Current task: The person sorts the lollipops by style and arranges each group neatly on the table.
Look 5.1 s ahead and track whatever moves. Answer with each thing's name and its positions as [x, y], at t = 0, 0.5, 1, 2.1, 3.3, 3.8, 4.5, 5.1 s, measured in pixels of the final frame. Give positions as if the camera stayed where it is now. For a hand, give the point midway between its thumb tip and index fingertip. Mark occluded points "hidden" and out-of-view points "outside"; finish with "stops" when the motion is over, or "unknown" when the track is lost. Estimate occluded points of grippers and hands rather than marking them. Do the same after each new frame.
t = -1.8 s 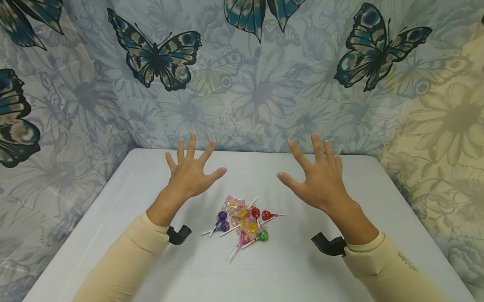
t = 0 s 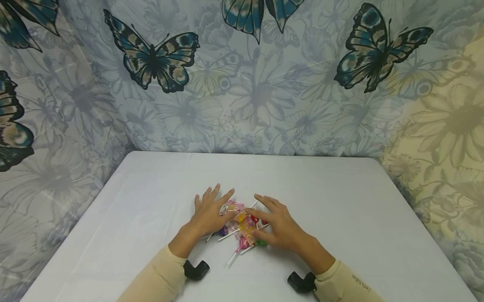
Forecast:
flat yellow lollipop in pink wrapper: [234, 208] [233, 208] [232, 208] [232, 206] [230, 203] [226, 198] [220, 183] [220, 165]
flat orange lollipop in clear wrapper: [250, 231] [252, 230] [252, 229] [257, 228] [264, 222] stops
round red lollipop: [254, 218] [254, 218] [256, 214] [256, 211] [264, 207] stops
round red lollipop: [265, 221] [264, 217] [262, 215] hidden [272, 245] stops
left hand: [241, 202] [241, 207] [241, 211] [237, 207] [235, 203] [228, 197] [223, 182] [222, 164]
right hand: [255, 222] [254, 231] [254, 233] [264, 227] stops

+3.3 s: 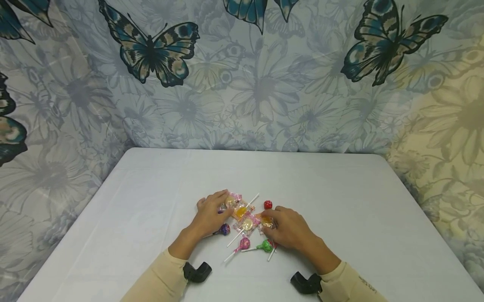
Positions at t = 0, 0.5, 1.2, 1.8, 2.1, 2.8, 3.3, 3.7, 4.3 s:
flat yellow lollipop in pink wrapper: [231, 201] [228, 197] [222, 181] [222, 162] [222, 157] [223, 157] [220, 161] stops
left hand: [237, 202] [230, 196] [224, 180] [224, 161] [225, 155] [224, 157] [223, 161] stops

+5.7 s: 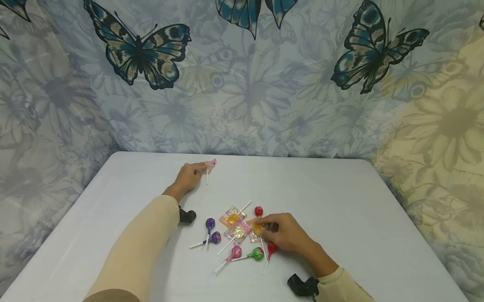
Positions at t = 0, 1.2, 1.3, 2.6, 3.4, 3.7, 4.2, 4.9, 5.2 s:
flat orange lollipop in clear wrapper: [258, 229] [260, 187] [259, 184] [237, 157] [230, 167] stops
right hand: [264, 230] [269, 190] [269, 187] [245, 158] [238, 166] [238, 169] [239, 170] [242, 165] [245, 156]

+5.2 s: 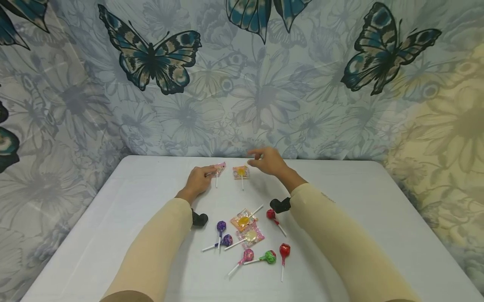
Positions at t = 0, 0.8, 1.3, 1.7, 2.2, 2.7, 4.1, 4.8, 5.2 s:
right hand: [254, 159] [259, 171] [260, 188] [251, 200] [244, 216] [246, 222] [248, 221] [253, 220] [255, 219]

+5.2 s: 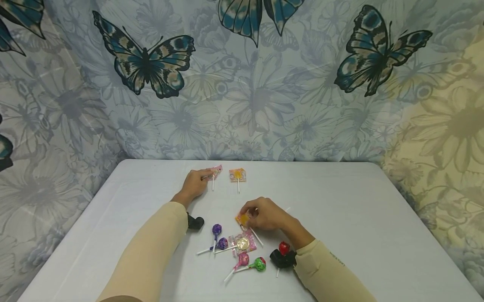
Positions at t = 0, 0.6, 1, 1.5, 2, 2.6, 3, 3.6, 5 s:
flat orange lollipop in clear wrapper: [244, 219] [248, 200] [257, 182] [264, 160] [266, 151] [264, 157] [262, 161] [260, 171] [261, 172]
right hand: [250, 221] [255, 202] [264, 184] [271, 161] [273, 152] [271, 157] [270, 162] [267, 171] [271, 169]

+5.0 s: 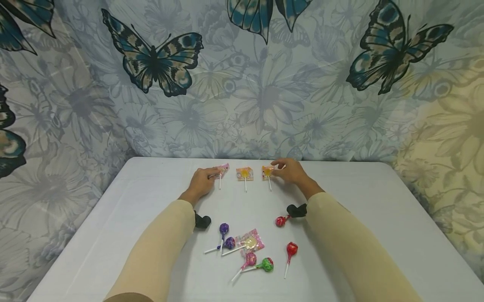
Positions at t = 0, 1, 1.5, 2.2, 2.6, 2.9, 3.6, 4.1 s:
right hand: [279, 169] [283, 171] [281, 188] [267, 221] [257, 237] [256, 243] stops

